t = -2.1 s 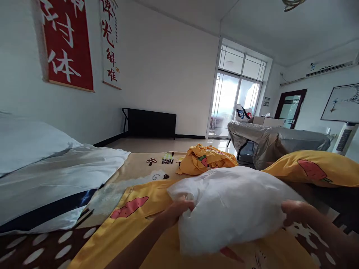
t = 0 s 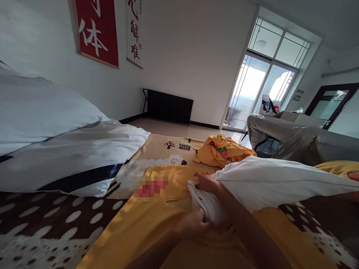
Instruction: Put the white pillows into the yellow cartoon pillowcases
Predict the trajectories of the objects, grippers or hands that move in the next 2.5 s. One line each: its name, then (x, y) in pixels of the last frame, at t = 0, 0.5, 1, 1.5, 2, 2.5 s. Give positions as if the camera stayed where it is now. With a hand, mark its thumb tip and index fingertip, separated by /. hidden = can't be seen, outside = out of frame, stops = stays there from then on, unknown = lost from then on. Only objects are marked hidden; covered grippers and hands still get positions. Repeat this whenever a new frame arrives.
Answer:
white pillow: (269, 185) (284, 199) (296, 200) (276, 195) (267, 187) (271, 190)
right hand: (197, 186)/(196, 179) (234, 167)/(232, 164) (235, 172)/(234, 171) (215, 178)/(214, 175) (224, 191)/(215, 177) (232, 175)/(225, 171)

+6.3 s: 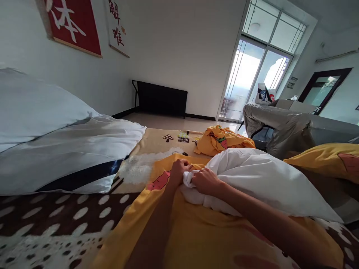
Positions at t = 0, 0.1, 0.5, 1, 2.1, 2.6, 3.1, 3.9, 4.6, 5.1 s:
white pillow: (258, 183) (257, 182) (258, 179) (258, 181) (259, 180) (261, 182) (260, 183) (263, 186) (260, 185) (266, 186)
yellow cartoon pillowcase: (196, 228) (198, 229) (203, 227) (198, 227) (202, 228) (204, 231) (204, 235) (195, 234) (192, 238) (195, 235)
left hand: (190, 164)/(189, 169) (191, 164)/(190, 169) (194, 163)/(194, 165) (187, 172)/(185, 174) (185, 171)/(188, 167) (195, 171)/(199, 163) (203, 171)/(208, 167) (196, 165)/(196, 166) (204, 169)/(206, 166) (201, 169)/(201, 168)
right hand: (195, 182)/(195, 183) (196, 183)/(196, 184) (192, 179)/(195, 178) (194, 188)/(192, 182) (195, 178)/(192, 178) (191, 190)/(189, 189) (187, 189)/(184, 188) (210, 179)/(206, 178) (199, 178)/(194, 174) (218, 218)/(209, 195)

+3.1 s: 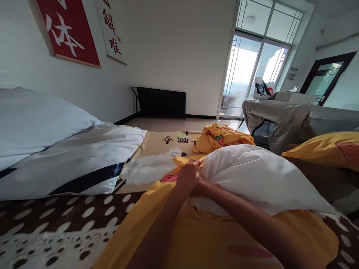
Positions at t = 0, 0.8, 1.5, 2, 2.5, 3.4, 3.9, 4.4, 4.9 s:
white pillow: (252, 178) (254, 180) (253, 179) (255, 180) (259, 177) (263, 176) (264, 179) (264, 183) (261, 187)
yellow cartoon pillowcase: (199, 228) (191, 228) (187, 231) (192, 228) (210, 237) (232, 244) (230, 242) (204, 230) (196, 233)
left hand: (196, 169)/(202, 166) (190, 164)/(191, 165) (197, 167)/(200, 164) (194, 167)/(195, 166) (194, 196)/(195, 195) (236, 226)/(219, 221) (237, 190)/(219, 200) (208, 195)/(200, 205) (207, 203)/(204, 206)
right hand: (183, 187)/(181, 186) (204, 176)/(201, 175) (195, 176)/(190, 172) (209, 212)/(202, 191) (216, 190)/(207, 186) (208, 181)/(203, 183) unknown

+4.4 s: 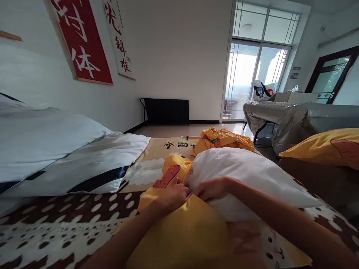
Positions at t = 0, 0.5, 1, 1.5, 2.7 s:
white pillow: (241, 179) (247, 185) (253, 184) (261, 186) (257, 186)
yellow cartoon pillowcase: (188, 223) (180, 224) (179, 220) (181, 219) (185, 220)
left hand: (194, 192)/(187, 201) (192, 199)/(190, 202) (184, 167)/(185, 164) (207, 161)/(207, 160) (209, 171)/(211, 168)
right hand: (192, 200)/(189, 205) (206, 172)/(204, 163) (204, 180)/(204, 179) (198, 179)/(195, 177) (202, 173)/(202, 168)

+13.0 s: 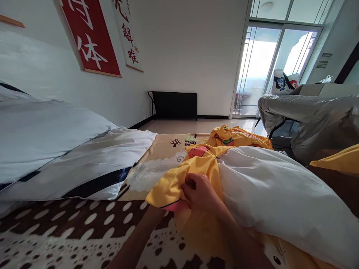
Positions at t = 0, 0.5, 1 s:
right hand: (185, 187)/(189, 191) (187, 179)/(190, 183) (184, 182)/(184, 186)

